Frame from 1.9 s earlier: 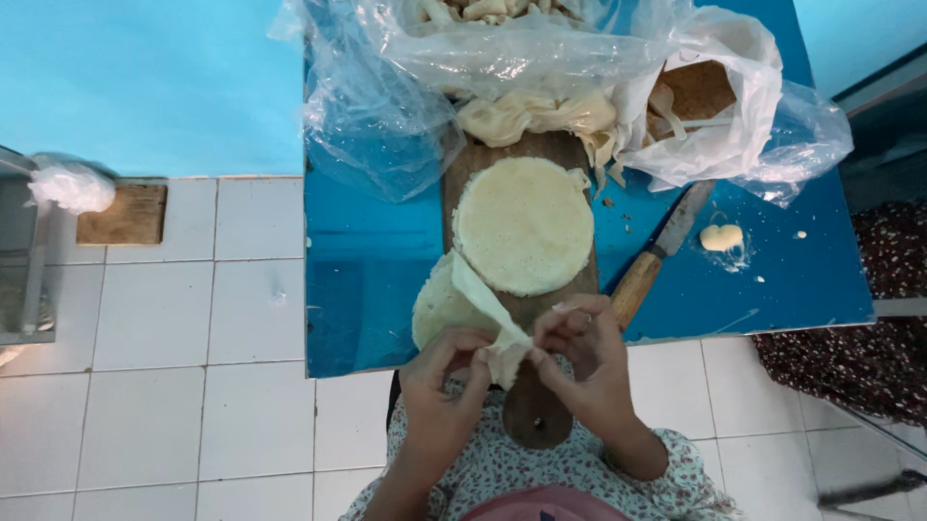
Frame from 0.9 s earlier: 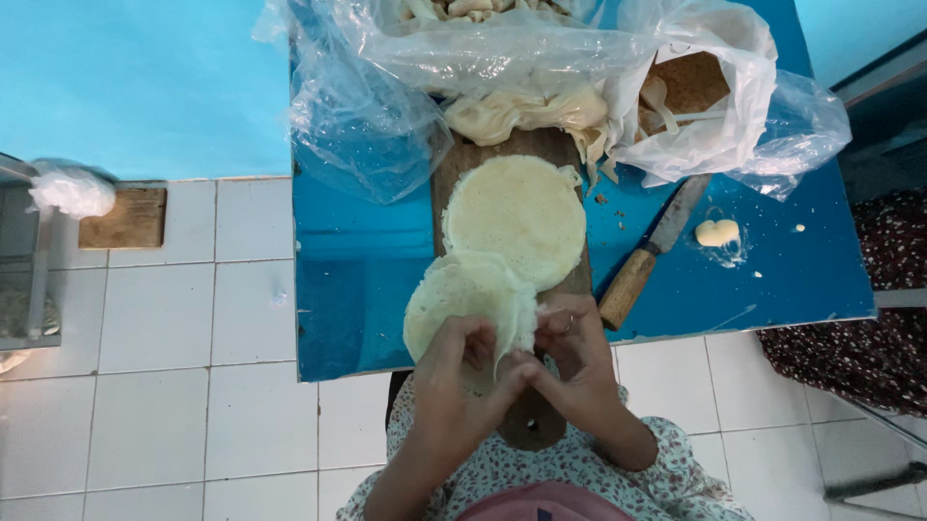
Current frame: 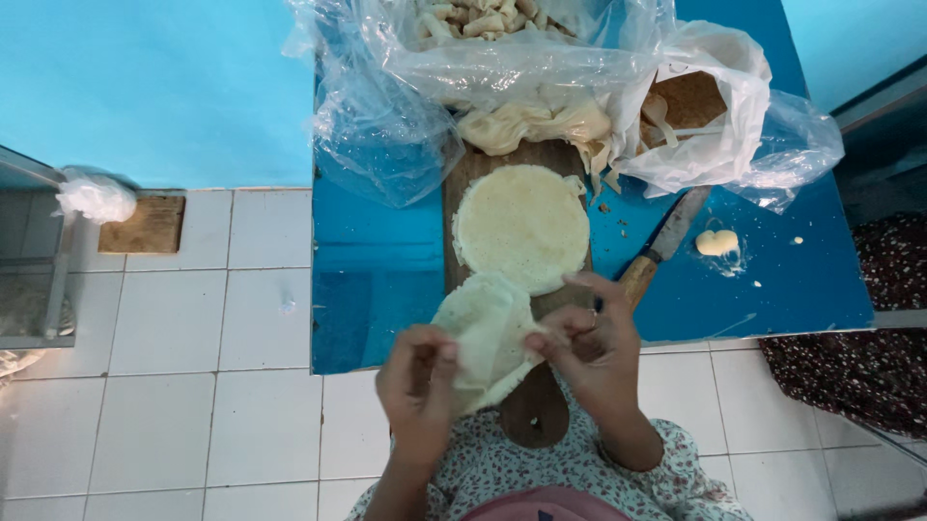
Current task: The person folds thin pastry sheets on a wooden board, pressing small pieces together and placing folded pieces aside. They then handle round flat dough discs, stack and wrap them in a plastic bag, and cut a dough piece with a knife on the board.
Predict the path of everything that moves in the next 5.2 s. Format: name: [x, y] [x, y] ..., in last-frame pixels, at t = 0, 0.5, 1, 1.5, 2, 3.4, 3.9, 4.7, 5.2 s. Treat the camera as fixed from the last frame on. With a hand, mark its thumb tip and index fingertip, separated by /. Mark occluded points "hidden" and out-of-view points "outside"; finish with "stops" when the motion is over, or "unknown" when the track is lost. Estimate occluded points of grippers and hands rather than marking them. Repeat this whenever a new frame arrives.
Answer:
thin round pastry sheet: [471, 336] [500, 360] [490, 370] [479, 381] [348, 328] [407, 301] [407, 301] [405, 304] [507, 286]
thin round pastry sheet: [501, 353] [521, 363] [505, 373] [518, 352] [633, 309] [528, 235] [547, 251] [529, 222] [529, 222]
left hand: [453, 345]/[450, 337] [478, 360]/[472, 345] [485, 369]/[458, 364] [442, 359]/[435, 343] [334, 289]/[328, 283] [468, 279]/[476, 264] [484, 239]/[478, 234] [384, 278]/[366, 254] [473, 340]/[477, 319]
right hand: [534, 341]/[571, 282] [550, 349]/[579, 299] [501, 436]/[533, 320] [565, 338]/[584, 275] [657, 296]/[666, 261] [570, 276]/[560, 261] [575, 218]/[581, 158] [573, 188]/[593, 133] [545, 345]/[541, 254]

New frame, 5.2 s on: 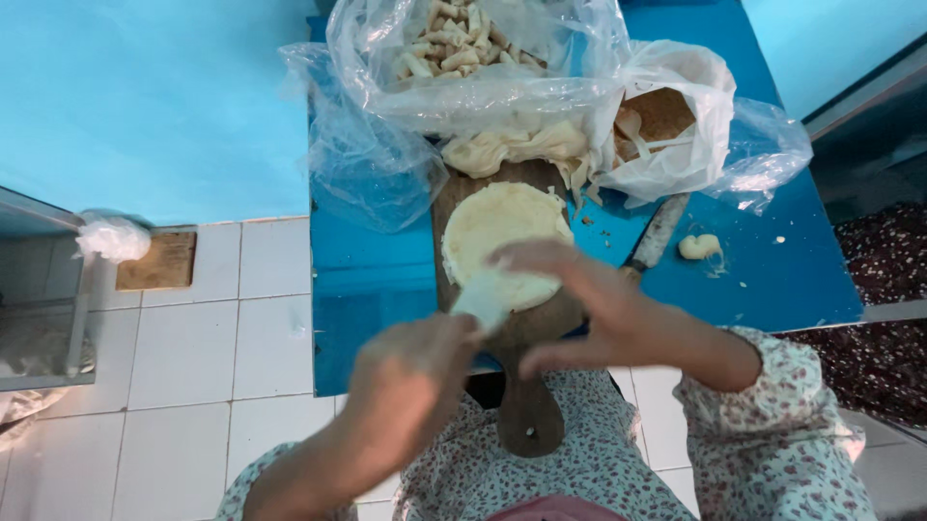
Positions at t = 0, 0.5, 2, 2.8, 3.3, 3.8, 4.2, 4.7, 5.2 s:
thin round pastry sheet: [478, 304] [527, 287] hidden hidden hidden hidden hidden hidden hidden
stack of round pastry sheets: [507, 246] [507, 246] [503, 246] [518, 251] [510, 272] [520, 272] stops
knife with wooden handle: [637, 266] [637, 266] [637, 266] [637, 266] [637, 266] [637, 266] [649, 278] [647, 320] [587, 320]
left hand: [464, 355]/[466, 334] [484, 263]/[483, 236] [487, 223]/[474, 186] [509, 228]/[507, 193] [482, 244]/[468, 228] [507, 269]/[515, 218] [523, 290]/[529, 227] [488, 242]/[485, 218] [497, 234]/[492, 218]
right hand: [531, 356]/[519, 271] [533, 262]/[530, 202] [506, 223]/[500, 144] [514, 235]/[495, 137] [510, 246]/[488, 163] [610, 238]/[631, 180] [585, 307]/[631, 251] [631, 353]/[703, 296] [571, 358]/[625, 293]

